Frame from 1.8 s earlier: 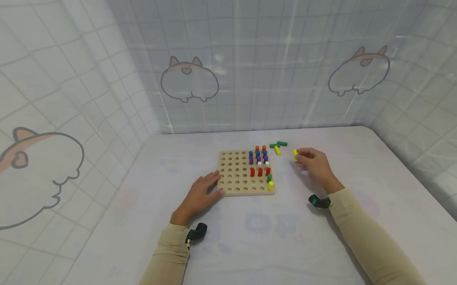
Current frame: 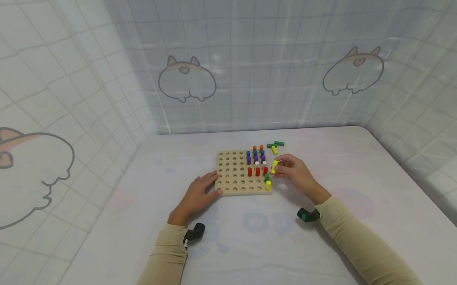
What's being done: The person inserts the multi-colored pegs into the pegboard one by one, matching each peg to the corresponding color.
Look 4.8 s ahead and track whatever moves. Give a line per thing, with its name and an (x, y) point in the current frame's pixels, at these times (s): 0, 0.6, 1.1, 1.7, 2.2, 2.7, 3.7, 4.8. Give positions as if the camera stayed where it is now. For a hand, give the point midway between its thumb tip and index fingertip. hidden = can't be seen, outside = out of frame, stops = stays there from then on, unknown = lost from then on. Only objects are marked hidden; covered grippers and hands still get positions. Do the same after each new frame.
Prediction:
yellow peg: (274, 167) (271, 170) (265, 176) (261, 183) stops
right hand: (270, 164) (265, 168) (259, 174) (255, 183) (254, 185) (254, 185) (275, 149) (270, 149)

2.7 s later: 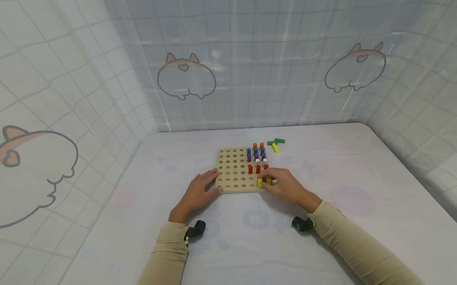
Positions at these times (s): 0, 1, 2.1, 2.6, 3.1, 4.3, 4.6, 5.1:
yellow peg: (275, 147) (275, 147) (275, 147) (279, 152) (281, 157) (278, 161) (276, 163) (271, 167)
right hand: (254, 183) (275, 147) (271, 147) (273, 148) (275, 153) (273, 157) (271, 159) (265, 162)

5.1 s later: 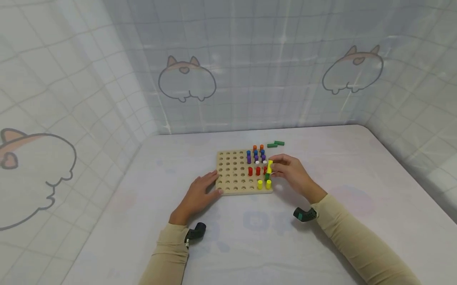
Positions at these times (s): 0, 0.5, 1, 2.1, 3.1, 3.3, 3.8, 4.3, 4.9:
yellow peg: (270, 167) (266, 167) (261, 168) (253, 178) (252, 182) stops
right hand: (265, 163) (261, 163) (256, 165) (247, 176) (245, 182) (245, 182) (250, 175) (272, 149) (282, 142)

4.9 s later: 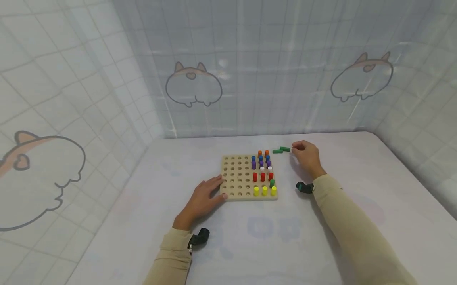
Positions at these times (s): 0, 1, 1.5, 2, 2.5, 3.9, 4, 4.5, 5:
green peg: (285, 149) (285, 148) (286, 148) (293, 146) (296, 147) (284, 157) (284, 158) (278, 163) (272, 168)
right hand: (288, 148) (283, 149) (284, 149) (290, 148) (294, 148) (283, 151) (282, 151) (274, 155) (266, 163)

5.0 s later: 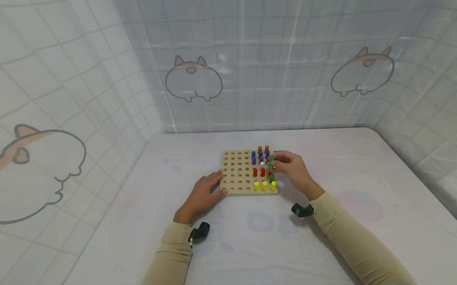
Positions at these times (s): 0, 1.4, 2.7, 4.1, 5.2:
green peg: (271, 165) (264, 177) stops
right hand: (266, 160) (257, 178) (267, 166) (272, 152) (275, 148)

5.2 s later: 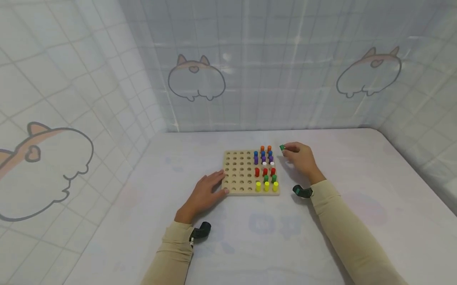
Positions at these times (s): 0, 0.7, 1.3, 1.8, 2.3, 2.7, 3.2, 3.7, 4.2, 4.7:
green peg: (283, 148) (279, 154) (277, 158) (272, 162) (266, 167) (261, 168) (259, 169) (258, 173) (256, 175) (256, 178)
right hand: (278, 149) (273, 151) (270, 153) (267, 159) (260, 163) (255, 165) (252, 168) (251, 173) (249, 177) (249, 179)

